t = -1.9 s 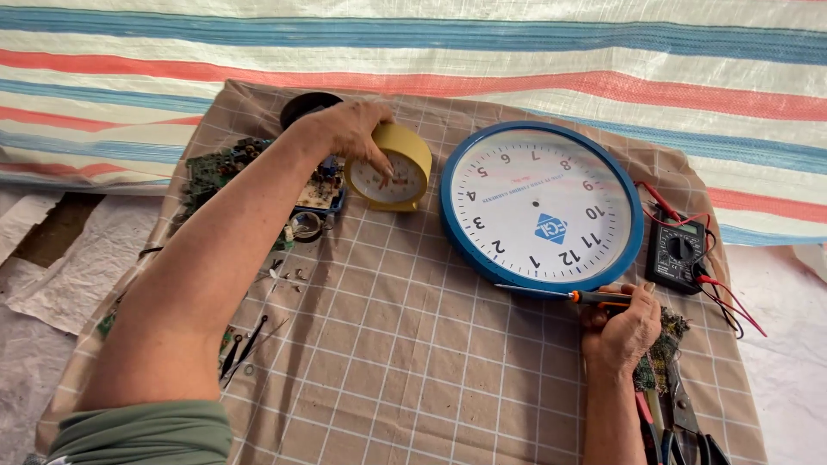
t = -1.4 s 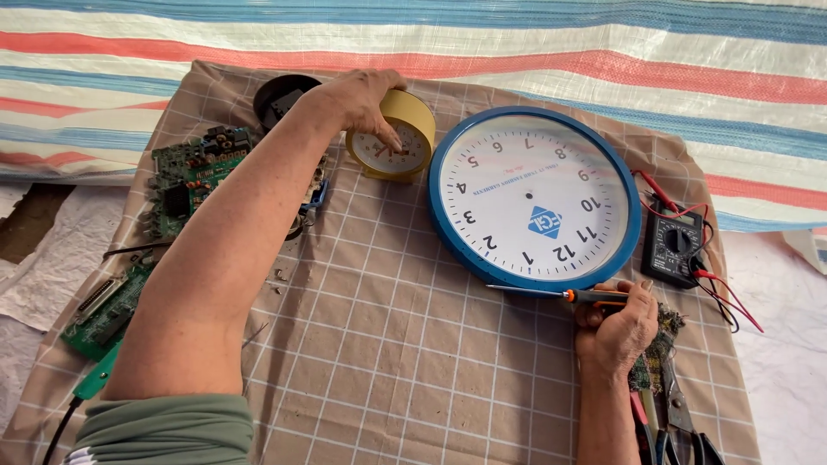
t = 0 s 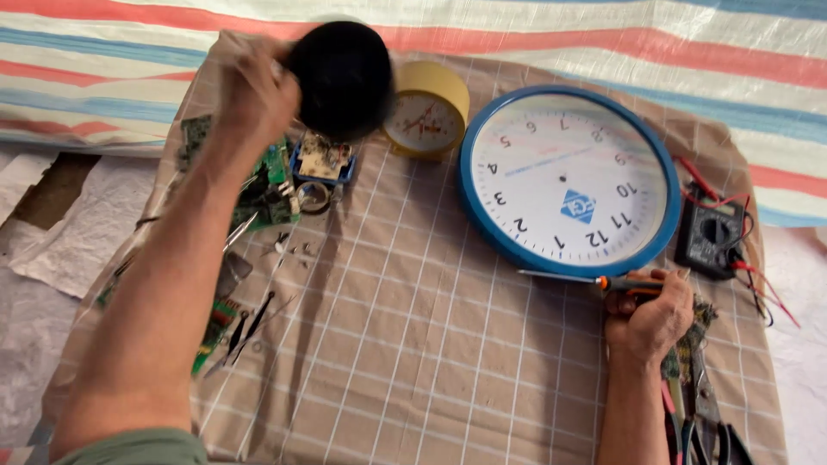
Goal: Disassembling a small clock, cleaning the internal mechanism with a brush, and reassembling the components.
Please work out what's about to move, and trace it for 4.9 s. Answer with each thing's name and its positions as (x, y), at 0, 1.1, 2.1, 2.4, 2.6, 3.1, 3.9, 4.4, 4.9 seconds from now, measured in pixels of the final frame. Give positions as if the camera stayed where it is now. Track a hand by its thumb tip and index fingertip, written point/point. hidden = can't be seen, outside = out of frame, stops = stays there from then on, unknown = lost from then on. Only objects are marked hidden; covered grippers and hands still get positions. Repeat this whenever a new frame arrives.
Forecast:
orange and black screwdriver: (605, 282) (596, 304) (556, 308) (569, 301) (569, 300) (569, 299) (583, 314) (522, 387) (542, 385)
black round clock casing: (339, 80) (448, 347) (442, 332) (448, 331) (448, 332) (446, 334) (446, 334) (446, 334) (477, 323)
small clock dial with black mechanism: (339, 83) (449, 347) (441, 331) (446, 331) (445, 331) (444, 329) (381, 236) (368, 252) (370, 255)
clear round clock glass: hidden hidden hidden hidden hidden hidden (441, 335) (441, 335) (471, 326)
left hand: (282, 71)/(290, 50) (426, 300)/(442, 302) (431, 299)/(436, 285) (433, 349)/(449, 301) (436, 342)/(445, 300) (438, 341)/(441, 300) (361, 238)/(410, 237) (332, 233)/(410, 238) (333, 221)/(410, 229)
right hand: (668, 278)/(658, 272) (666, 271)/(642, 278) (622, 271)/(598, 283) (632, 275)/(612, 286) (638, 274)/(611, 278) (637, 271)/(611, 277) (635, 269)/(616, 283) (501, 311)/(503, 308) (514, 321)/(520, 318)

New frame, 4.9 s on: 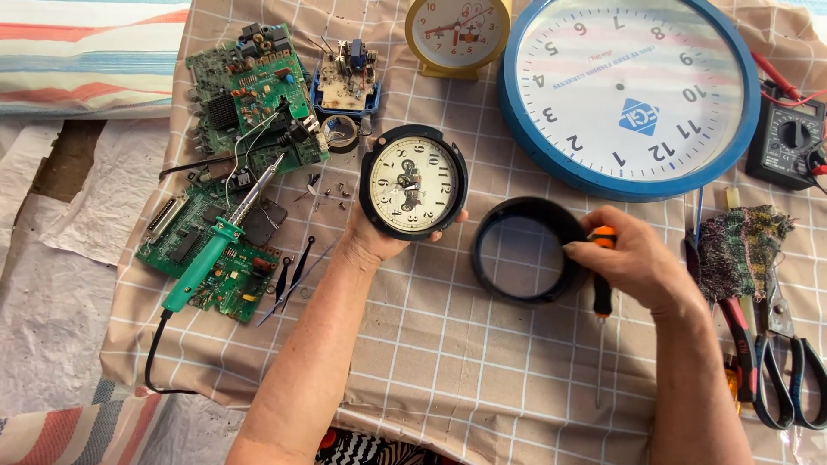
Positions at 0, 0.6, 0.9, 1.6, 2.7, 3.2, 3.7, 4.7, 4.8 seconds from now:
orange and black screwdriver: (602, 310) (623, 301) (626, 302) (634, 300) (649, 236) stops
black round clock casing: (530, 251) (552, 243) (552, 243) (549, 242) (549, 242) (570, 238) (581, 242) stops
small clock dial with black mechanism: (412, 183) (439, 202) (447, 206) (448, 213) (445, 211) (445, 213) (469, 204) (468, 254) (465, 239)
clear round clock glass: (521, 256) (542, 248) (543, 248) (539, 248) (539, 248) (559, 243) (564, 246) stops
left hand: (370, 146)/(452, 153) (393, 166)/(449, 162) (432, 197)/(449, 171) (437, 183)/(448, 182) (422, 171)/(441, 164) (427, 171)/(444, 173) (421, 165)/(446, 153) (452, 222)/(481, 202) (448, 210)/(482, 190)
right hand: (569, 246)/(575, 243) (589, 229)/(601, 237) (588, 228)/(599, 238) (614, 222)/(615, 233) (672, 177)/(690, 191) (617, 218)/(623, 207) (506, 275)/(505, 270) (527, 259)/(515, 244) (528, 257)/(515, 238)

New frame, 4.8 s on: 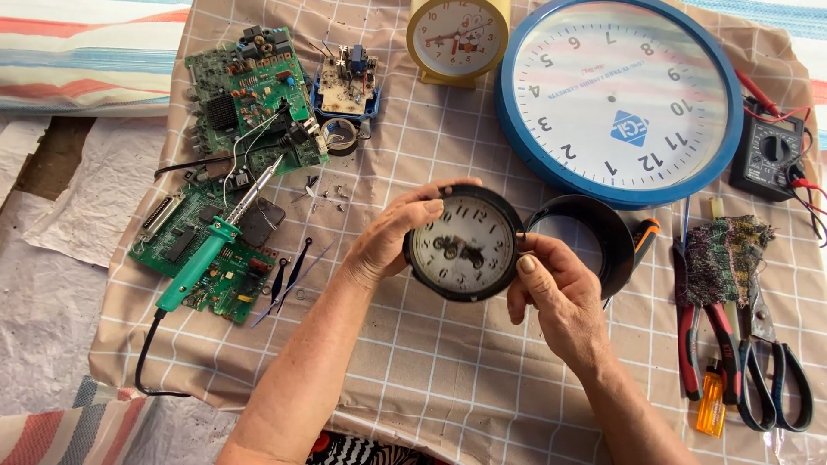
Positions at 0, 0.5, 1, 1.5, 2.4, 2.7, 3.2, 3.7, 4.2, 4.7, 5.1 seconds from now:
small clock dial with black mechanism: (463, 243) (459, 249) (456, 220) (459, 222) stops
left hand: (448, 214)/(480, 195) (457, 220)/(483, 202) (450, 195)/(470, 166) (455, 195)/(470, 171) (451, 194)/(463, 173) (455, 196)/(468, 175) (453, 195)/(468, 175) (452, 196)/(465, 175) (459, 198)/(473, 178) stops
right hand: (523, 261)/(511, 243) (510, 264)/(496, 243) (490, 270)/(502, 236) (472, 282)/(474, 249) (466, 286)/(465, 252) (466, 286)/(466, 255) (469, 285)/(476, 243) (465, 286)/(476, 240) (464, 285)/(479, 226) (468, 282)/(471, 242) (469, 280)/(484, 230)

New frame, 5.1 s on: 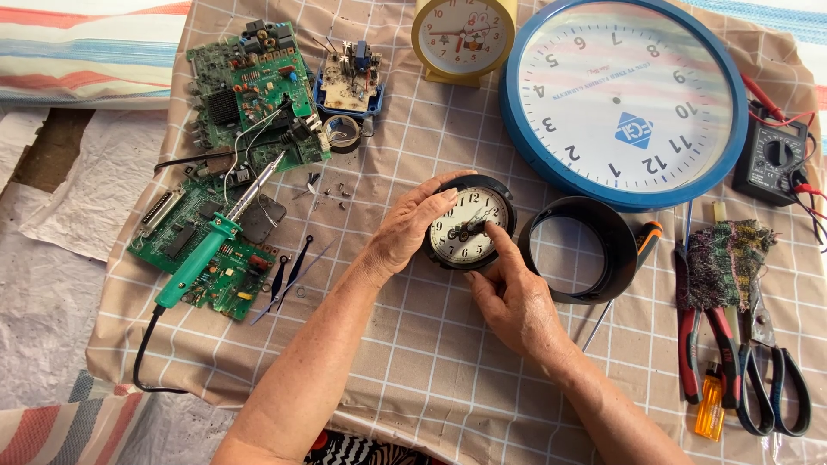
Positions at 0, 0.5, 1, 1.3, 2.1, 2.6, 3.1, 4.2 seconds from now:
right hand: (472, 279)/(488, 229) (469, 281)/(481, 226) (469, 282)/(477, 233) (468, 283)/(468, 243) (474, 274)/(490, 209) (478, 275)/(488, 208) (480, 274)/(485, 231) (475, 274)/(471, 252)

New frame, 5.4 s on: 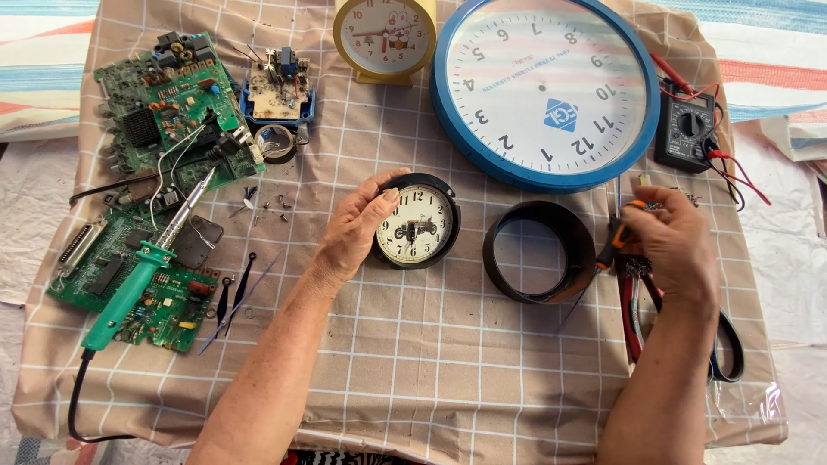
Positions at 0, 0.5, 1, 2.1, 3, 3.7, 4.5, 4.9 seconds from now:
orange and black screwdriver: (602, 265) (626, 285) (576, 290) (579, 290) (582, 289) (567, 271) (559, 232) (517, 252)
black round clock casing: (539, 252) (538, 252) (498, 233) (490, 240) (462, 247) (464, 260) (467, 269) (470, 269)
small clock dial with black mechanism: (413, 222) (388, 199) (383, 173) stops
clear round clock glass: (530, 257) (528, 256) (488, 237) (469, 257) stops
left hand: (395, 196)/(409, 174) (356, 176)/(351, 151) (436, 232)/(420, 188) (440, 246)/(437, 188) (417, 210)/(434, 194) (429, 220)/(442, 201) (435, 227)/(453, 212) (434, 225)/(458, 223)
right hand: (627, 209)/(633, 194) (580, 223)/(589, 208) (544, 227)/(545, 206) (516, 279)/(529, 228) (605, 203)/(600, 195) (610, 256)/(623, 226) (583, 238)/(614, 217) (542, 259)/(567, 236)

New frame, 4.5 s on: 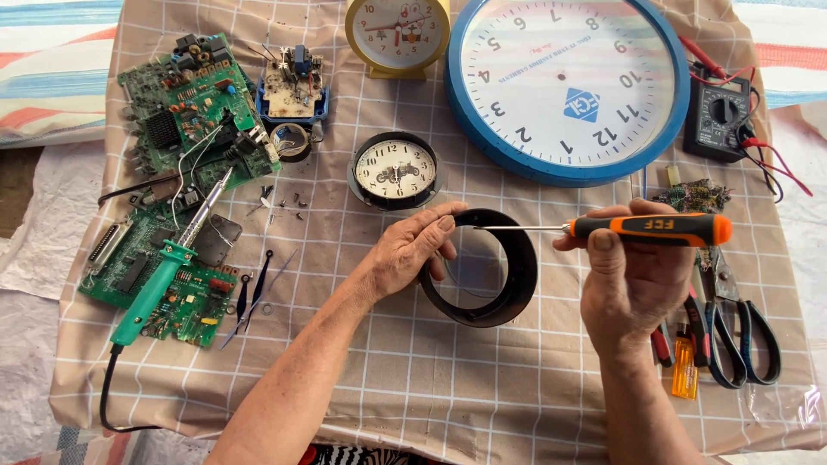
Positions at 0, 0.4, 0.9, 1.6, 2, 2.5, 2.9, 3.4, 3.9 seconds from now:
orange and black screwdriver: (575, 229) (530, 250) (520, 253) (516, 263) (514, 259) (514, 257) (480, 262) (460, 250) (456, 256)
right hand: (601, 234)/(635, 211) (557, 256)/(584, 232) (543, 263)/(568, 237) (524, 267)/(560, 242) (537, 273)/(623, 216) (537, 271)/(661, 238) (540, 292)/(583, 248) (509, 273)/(539, 226) (496, 281)/(517, 244)

